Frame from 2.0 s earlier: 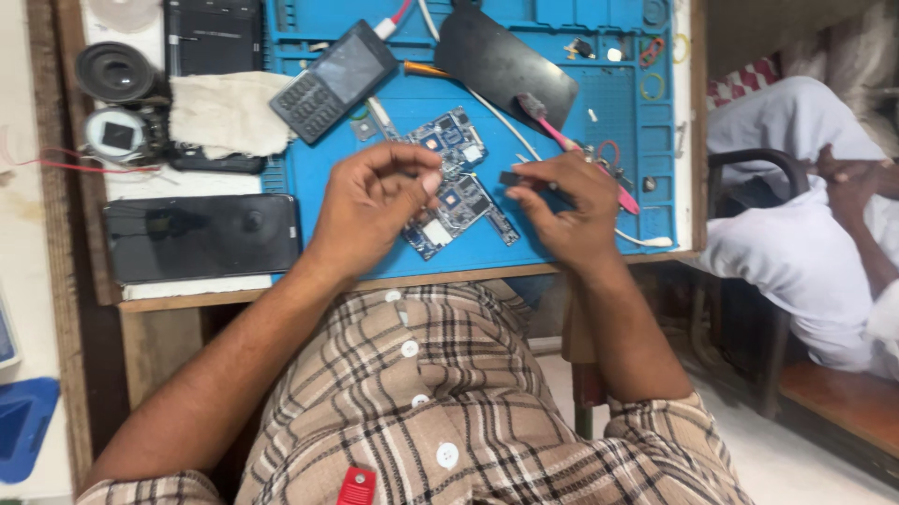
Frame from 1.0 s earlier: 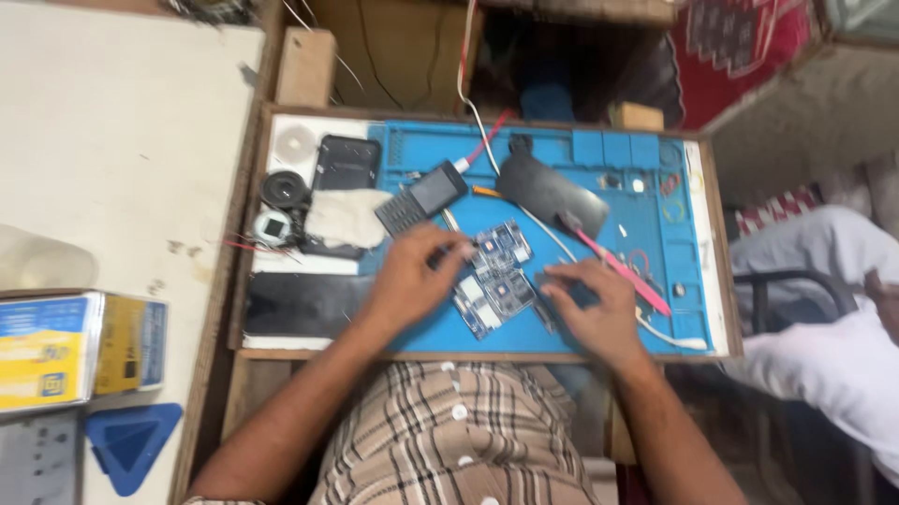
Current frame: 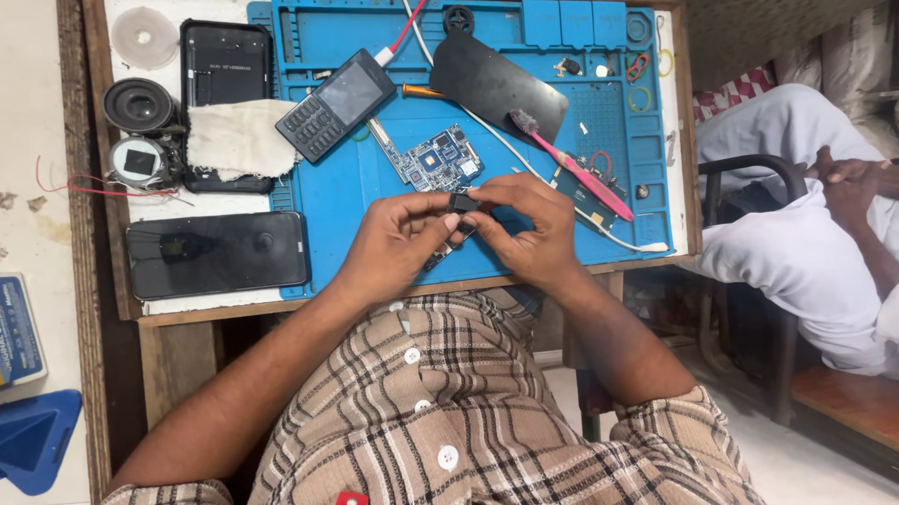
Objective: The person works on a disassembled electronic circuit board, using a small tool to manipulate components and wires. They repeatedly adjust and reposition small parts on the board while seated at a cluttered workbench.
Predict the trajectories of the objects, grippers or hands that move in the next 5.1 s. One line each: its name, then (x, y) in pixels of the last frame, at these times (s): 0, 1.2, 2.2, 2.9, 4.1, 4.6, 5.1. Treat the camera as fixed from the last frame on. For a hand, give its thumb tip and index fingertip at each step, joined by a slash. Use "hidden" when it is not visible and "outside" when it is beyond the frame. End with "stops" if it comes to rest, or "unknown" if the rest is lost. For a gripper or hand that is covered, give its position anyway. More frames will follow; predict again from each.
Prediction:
left hand: (454, 222)/(466, 203) (449, 202)/(461, 198) (453, 206)/(456, 202) (453, 206)/(456, 204) (452, 211)/(458, 206) stops
right hand: (468, 219)/(477, 192) (461, 222)/(469, 184) (462, 224)/(466, 197) (460, 226)/(460, 185) (478, 230)/(458, 194) (472, 229)/(457, 198) (470, 227)/(460, 203)

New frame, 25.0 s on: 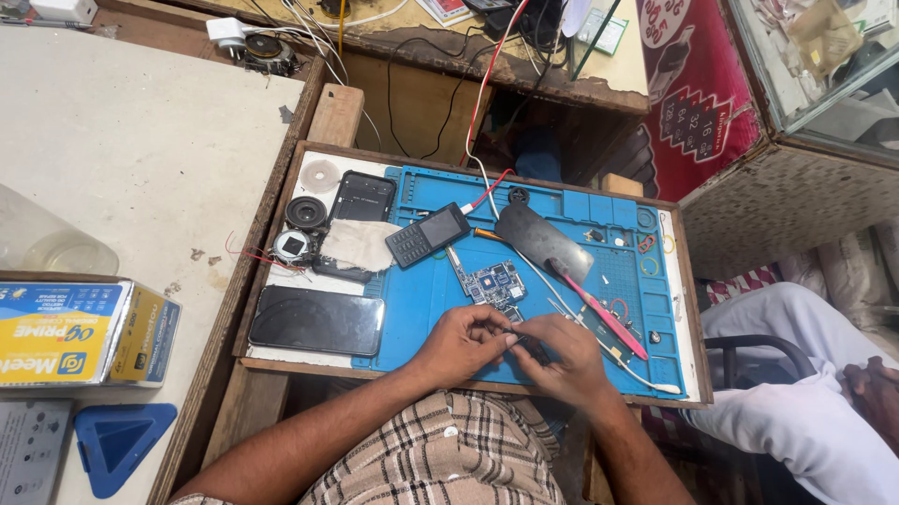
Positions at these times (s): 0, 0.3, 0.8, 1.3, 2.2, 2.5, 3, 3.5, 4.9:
left hand: (511, 341)/(511, 335) (512, 341)/(511, 335) (512, 341)/(513, 335) (514, 345)/(511, 336) (514, 347)/(511, 331) (514, 350)/(511, 331) (513, 343)/(513, 328) (513, 346)/(513, 331) (511, 348)/(523, 312)

